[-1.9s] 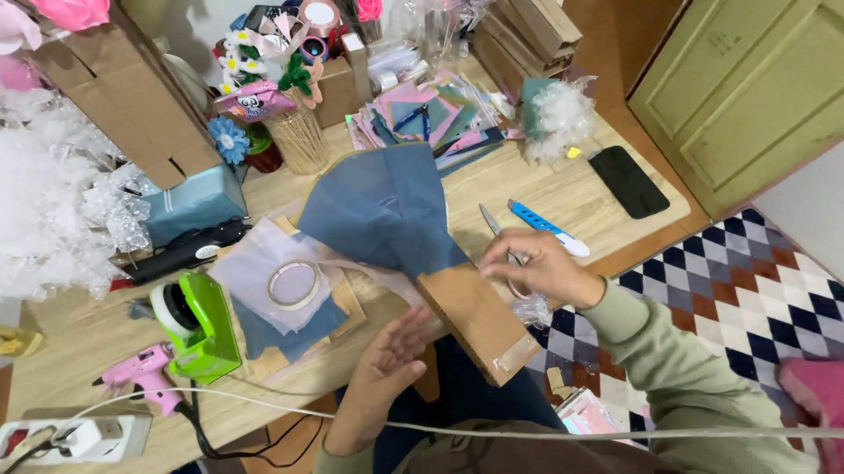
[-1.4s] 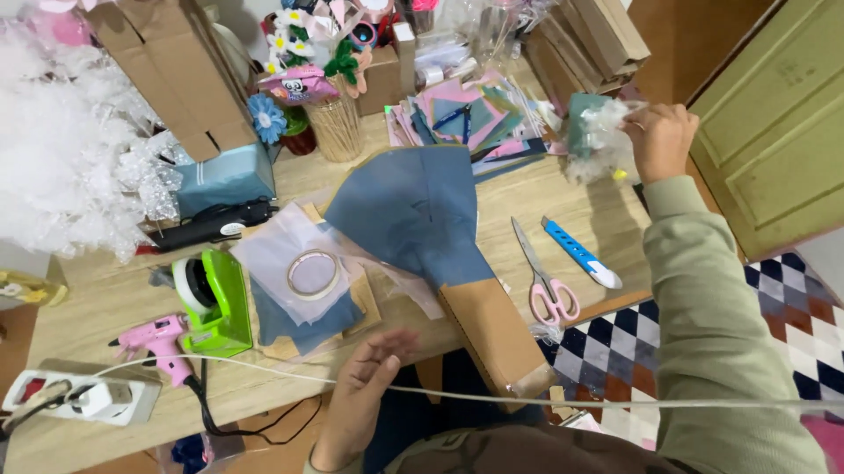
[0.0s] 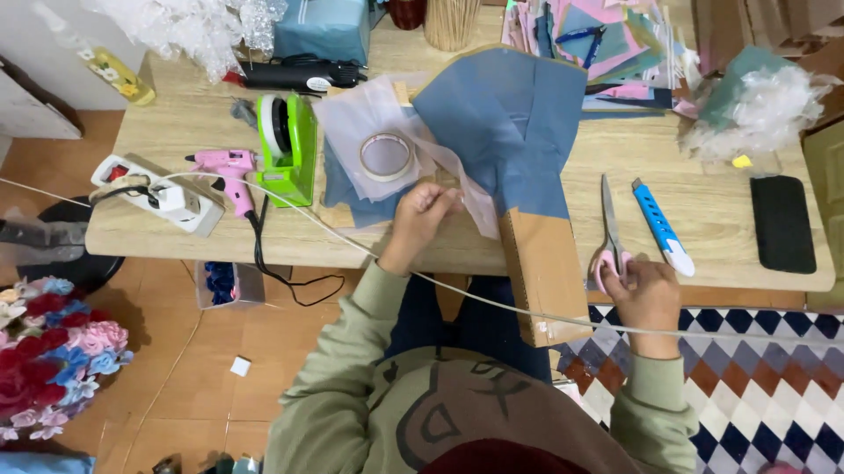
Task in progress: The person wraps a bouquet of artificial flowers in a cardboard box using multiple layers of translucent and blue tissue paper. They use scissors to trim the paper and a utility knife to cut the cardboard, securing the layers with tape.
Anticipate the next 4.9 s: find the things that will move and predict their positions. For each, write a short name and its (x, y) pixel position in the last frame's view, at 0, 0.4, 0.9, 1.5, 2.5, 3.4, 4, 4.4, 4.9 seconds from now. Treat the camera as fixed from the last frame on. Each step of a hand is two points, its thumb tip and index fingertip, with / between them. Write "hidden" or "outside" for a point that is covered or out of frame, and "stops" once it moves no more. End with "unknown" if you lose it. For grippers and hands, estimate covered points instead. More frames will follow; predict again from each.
pink-handled scissors: (611, 242) (589, 271) (460, 287) (455, 283) (454, 279) (595, 227) (597, 234) stops
left hand: (458, 192)/(459, 195) (450, 189)/(455, 197) (438, 201)/(444, 204) (433, 201)/(435, 207) (429, 206)/(431, 217) (434, 211)/(438, 212) (537, 290)/(540, 276) (547, 291)/(551, 263) (459, 226)/(472, 214)
right hand: (600, 272)/(628, 266) (629, 324)/(597, 314) (491, 326)/(472, 311) (475, 317)/(462, 314) (472, 312)/(460, 313) (584, 251)/(614, 246) (532, 296)/(530, 286) (540, 288)/(533, 283) (814, 76)/(808, 80)

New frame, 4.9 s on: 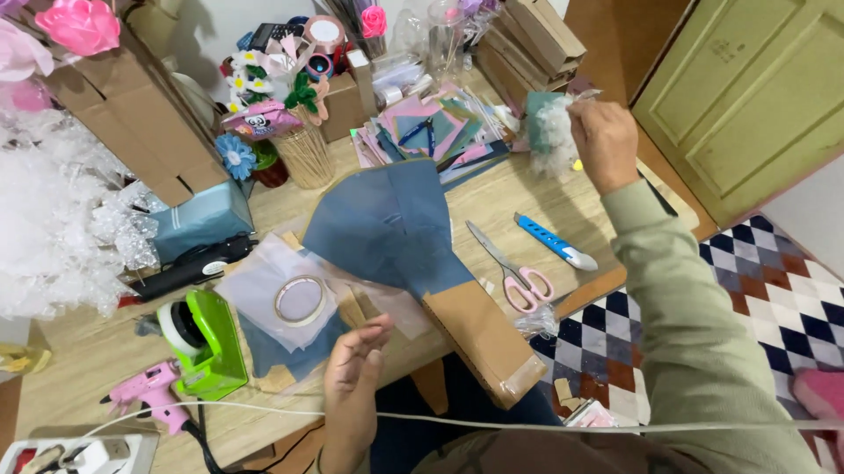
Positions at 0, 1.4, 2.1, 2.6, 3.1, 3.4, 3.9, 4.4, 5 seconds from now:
blue-wrapped bouquet with cardboard base: (433, 273) (451, 273) (463, 268) (457, 271) (454, 276) (442, 285) (451, 263) stops
long translucent pink wrapping sheet: (385, 298) (383, 278) (354, 262) (363, 261) (364, 292) (399, 277) (454, 321) (457, 350) (456, 346)
left hand: (375, 350)/(381, 332) (387, 329)/(373, 323) (413, 364)/(395, 345) (407, 343)/(407, 328) (330, 341)/(338, 331) (315, 355)/(324, 347) (339, 362)/(353, 353) (365, 366)/(377, 351) (377, 358)/(386, 358)
right hand: (570, 108)/(569, 111) (461, 336)/(466, 268) (513, 319)/(486, 304) (501, 320)/(474, 307) (490, 328)/(468, 320) (469, 311)/(459, 300) (552, 272)/(551, 249) (435, 365)/(423, 320) (447, 341)/(444, 325)

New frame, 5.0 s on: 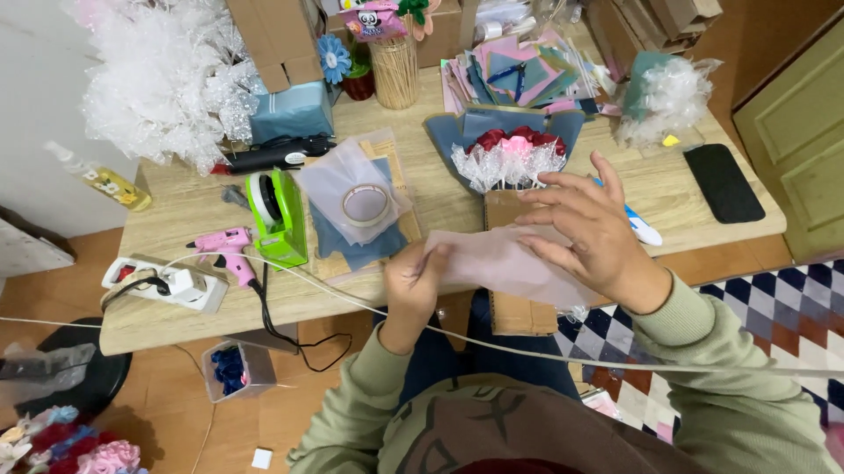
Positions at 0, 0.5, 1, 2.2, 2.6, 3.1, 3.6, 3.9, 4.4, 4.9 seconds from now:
long translucent pink wrapping sheet: (512, 265) (514, 278) (516, 288) (426, 193) (429, 213) (431, 221) (425, 228) (419, 232) (415, 238) (417, 182)
left hand: (445, 248)/(451, 252) (439, 236)/(449, 253) (446, 206)/(451, 217) (326, 184)/(333, 180) (330, 202)/(340, 197) (336, 205)/(344, 200) (340, 210)/(348, 200) (341, 215)/(351, 206) (343, 219)/(353, 215) (364, 182)/(382, 167)
right hand: (522, 236)/(523, 222) (528, 243)/(527, 242) (523, 245)/(522, 245) (641, 161)/(654, 154) (692, 50)/(705, 61) (669, 67)/(717, 69) (712, 44)/(721, 40) (715, 44)/(706, 53) (740, 31)/(752, 37) (510, 179)/(524, 122)

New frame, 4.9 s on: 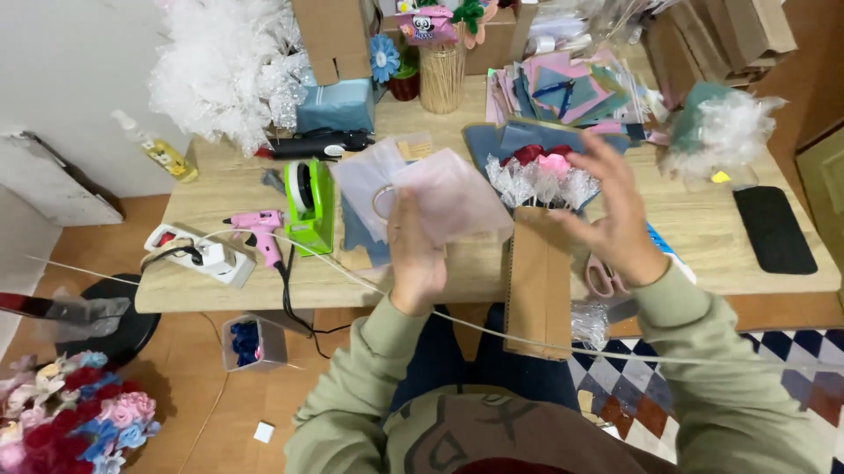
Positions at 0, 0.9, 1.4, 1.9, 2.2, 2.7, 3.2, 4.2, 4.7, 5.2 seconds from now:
long translucent pink wrapping sheet: (448, 199) (498, 265) (504, 268) (502, 250) (483, 240) (451, 245) (455, 206) (475, 218) (489, 227) (490, 224)
left hand: (395, 192)/(415, 179) (483, 226)/(476, 204) (550, 308)/(500, 225) (441, 242)/(423, 207) (431, 237)/(408, 250) (442, 265)/(480, 222) (473, 242)/(453, 202) (494, 256)/(475, 208) (525, 278)/(519, 260) (519, 279)/(520, 270)
right hand: (544, 209)/(567, 153) (535, 229)/(527, 216) (526, 234)/(528, 243) (558, 219)/(555, 222) (547, 218)/(556, 217) (486, 280)/(473, 272) (487, 263)/(517, 224) (531, 255)/(534, 239) (524, 277)/(518, 272) (529, 279)/(530, 275)

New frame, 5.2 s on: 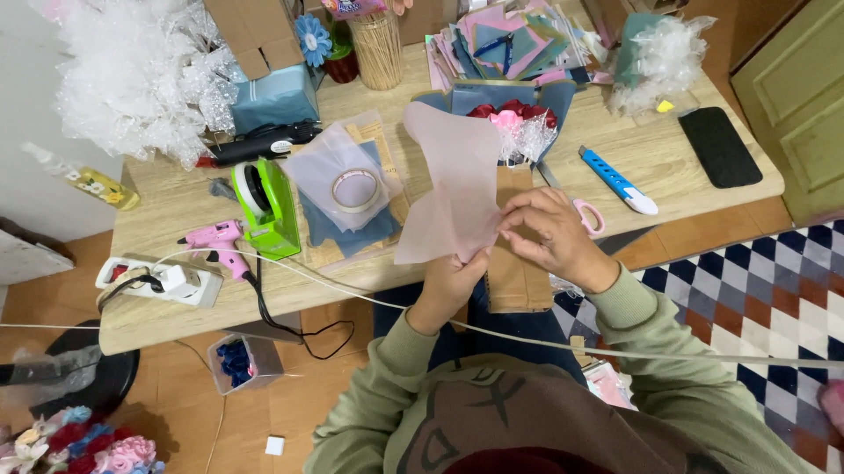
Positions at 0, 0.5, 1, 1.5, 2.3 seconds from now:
long translucent pink wrapping sheet: (454, 186) (456, 187) (456, 184) (450, 195) (433, 161)
left hand: (492, 234)/(491, 226) (490, 235)/(493, 224) (489, 230)/(491, 220) (483, 238)/(478, 232) (462, 213)/(412, 165)
right hand: (502, 233)/(502, 229) (494, 246)/(496, 231) (492, 224)/(493, 219) (534, 156)/(539, 155) (660, 46)/(666, 54)

